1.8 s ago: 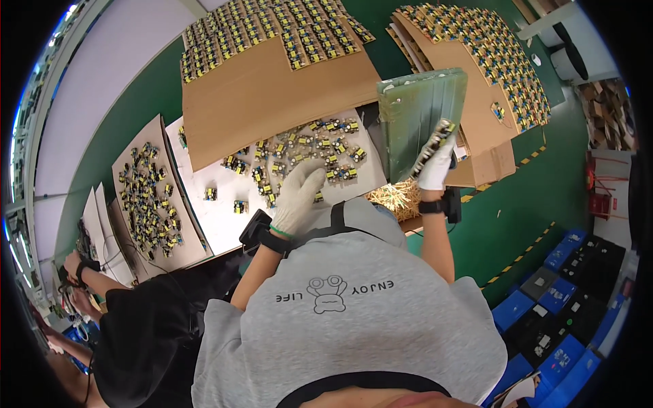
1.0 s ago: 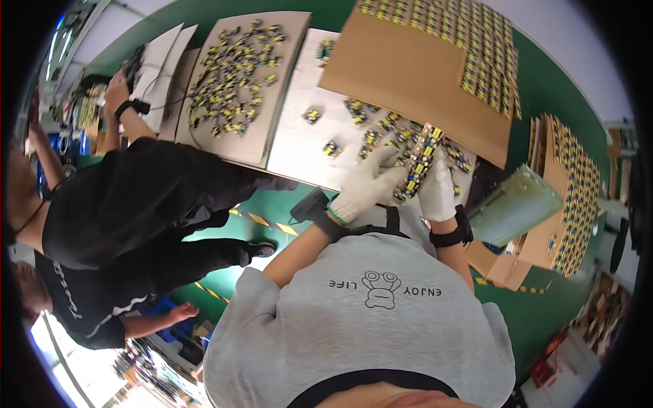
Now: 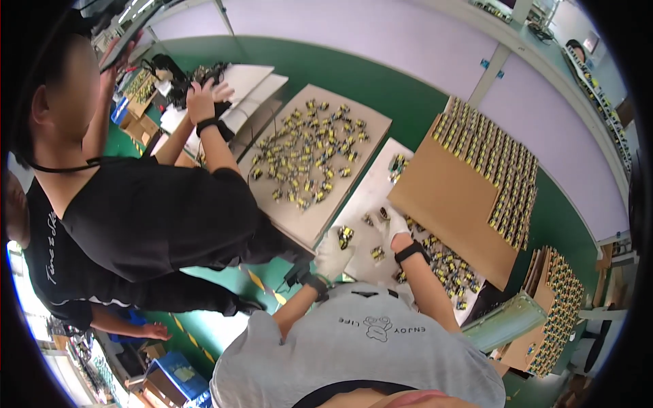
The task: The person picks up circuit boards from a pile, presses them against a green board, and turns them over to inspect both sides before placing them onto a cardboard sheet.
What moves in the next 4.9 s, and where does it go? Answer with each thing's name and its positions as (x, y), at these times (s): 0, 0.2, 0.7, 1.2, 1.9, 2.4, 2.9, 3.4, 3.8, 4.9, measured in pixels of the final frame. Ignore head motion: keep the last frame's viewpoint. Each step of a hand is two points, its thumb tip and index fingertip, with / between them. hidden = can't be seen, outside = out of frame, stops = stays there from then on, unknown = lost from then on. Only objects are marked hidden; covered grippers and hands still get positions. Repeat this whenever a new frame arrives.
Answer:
circuit board strip with yellow components: (345, 238) (361, 240) (360, 240) hidden hidden hidden hidden hidden hidden hidden
circuit board strip with yellow components: (497, 212) (497, 212) (497, 212) (497, 212) (497, 212) (497, 208) (484, 215) (457, 270) (481, 321) (495, 331)
left hand: (353, 247)/(340, 230) (359, 249)/(351, 229) (374, 249)/(359, 227) (375, 245)/(358, 208) (357, 239)/(342, 211) (371, 255)/(375, 239) (368, 239)/(370, 218) (449, 274)/(450, 266) (464, 307)/(476, 310) (468, 294)/(476, 283)
right hand: (388, 206)/(384, 205) (380, 216)/(383, 219) (385, 217)/(385, 224) (372, 224)/(370, 229) (395, 237)/(407, 230) (489, 219)/(501, 228) (473, 223)/(472, 229) (448, 285)/(447, 275) (458, 335)/(487, 322) (486, 327)/(488, 332)

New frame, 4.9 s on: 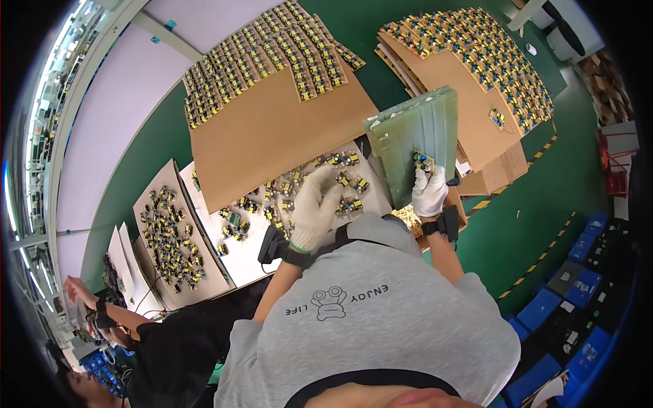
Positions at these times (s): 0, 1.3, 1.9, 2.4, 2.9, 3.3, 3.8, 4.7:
circuit board strip with yellow components: (423, 165) (400, 174) (370, 201) (423, 170) (419, 158) (420, 161) (429, 155) (421, 158)
left hand: (336, 188)/(331, 170) (386, 205)/(380, 179) (363, 191)/(360, 170) (315, 189)/(287, 162) (294, 194)/(268, 179) (302, 202)/(279, 184) (305, 215)/(284, 201) (284, 246)/(268, 237)
right hand: (417, 167)/(426, 167) (425, 169)/(420, 157) (388, 198)/(392, 185) (419, 174)/(429, 173) (430, 168)/(436, 161) (434, 165)/(438, 161) (445, 158)/(449, 154) (438, 153)/(440, 154)

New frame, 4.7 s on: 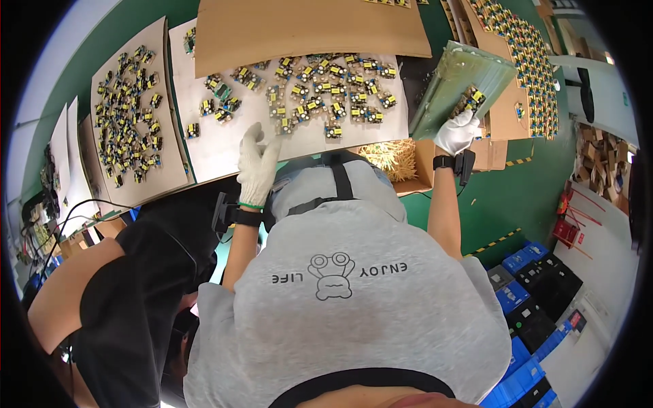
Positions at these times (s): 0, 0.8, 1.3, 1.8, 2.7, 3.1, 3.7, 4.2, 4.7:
circuit board strip with yellow components: (466, 105) (450, 110) (399, 103) (329, 92) (244, 145) (239, 145) (220, 157) hidden hidden
left hand: (278, 140)/(257, 126) (348, 99)/(337, 78) (333, 104)/(302, 76) (270, 110)/(230, 88) (240, 149)/(230, 147) (242, 152)/(225, 146) (232, 150)/(202, 145) (236, 151)/(195, 143) (236, 157)/(194, 134)
right hand: (469, 111)/(466, 113) (458, 115)/(445, 116) (413, 97)/(364, 107) (331, 87)/(307, 112) (236, 125)/(248, 138) (240, 116)/(248, 107) (224, 133)/(238, 124) (206, 148)/(223, 151) (222, 132)/(232, 131)

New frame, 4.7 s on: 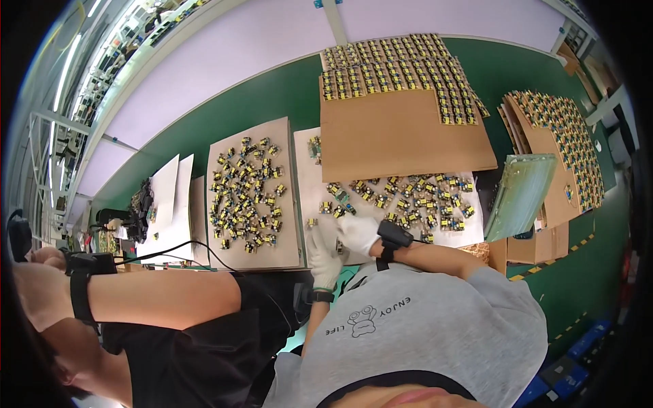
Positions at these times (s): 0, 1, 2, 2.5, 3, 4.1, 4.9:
circuit board strip with yellow components: (446, 106) (453, 107) (444, 147) (471, 181) (527, 214) (514, 220) (491, 213)
left hand: (342, 253)/(310, 227) (348, 240)/(332, 221) (347, 234)/(342, 227) (377, 221)/(369, 214) (398, 228)/(395, 219) (441, 204)/(441, 194) (468, 223)/(471, 211)
right hand: (336, 230)/(344, 230) (445, 123)/(456, 124) (433, 141)/(442, 142) (475, 163)/(462, 159) (524, 211)/(529, 210) (518, 215)/(513, 219) (490, 221)/(501, 202)

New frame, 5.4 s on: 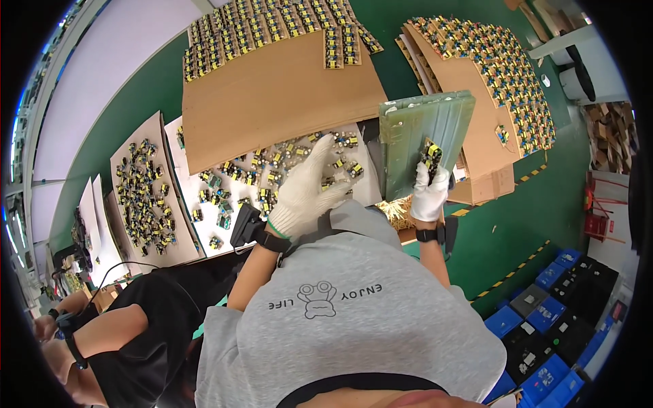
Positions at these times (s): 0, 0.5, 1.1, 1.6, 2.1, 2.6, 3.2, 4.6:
circuit board strip with yellow components: (431, 159) (429, 153) (427, 150) (425, 147) (423, 146) (344, 185) (259, 225) (203, 224)
left hand: (347, 184)/(327, 137) (326, 184)/(314, 145) (330, 192)/(322, 159) (322, 199)/(318, 171) (325, 202)/(320, 179) (326, 203)/(321, 174) (230, 234)/(240, 222) (189, 234)/(197, 222)
right hand: (421, 166)/(429, 163) (427, 162)/(428, 161) (425, 157)/(429, 162) (429, 151)/(428, 160) (427, 152)/(421, 152) (358, 184)/(359, 185) (261, 193)/(278, 206) (208, 161)/(206, 178)

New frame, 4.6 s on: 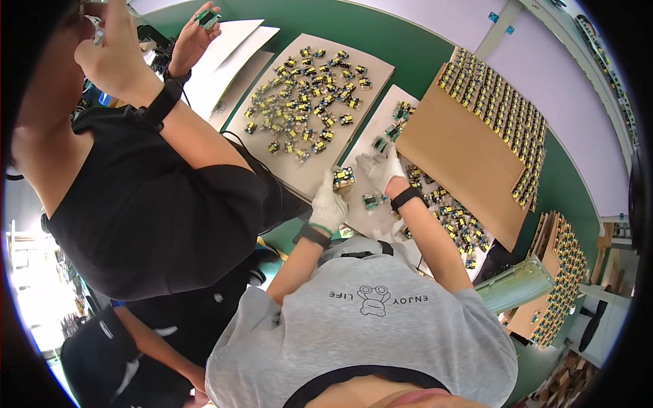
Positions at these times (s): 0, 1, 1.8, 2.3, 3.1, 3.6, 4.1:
circuit board strip with yellow components: (521, 190) (521, 190) (517, 183) (470, 183) (500, 302) (502, 296) (495, 296)
left hand: (325, 170)/(339, 170) (356, 175)/(348, 168) (358, 166)/(343, 146) (348, 177)/(334, 159) (418, 208)/(418, 188) (433, 224)/(431, 205) (460, 234)/(462, 216)
right hand: (392, 144)/(370, 149) (375, 150)/(381, 148) (500, 186)/(508, 195) (467, 170)/(469, 178) (494, 296)/(494, 304) (502, 293)/(499, 296) (503, 298)/(507, 294)

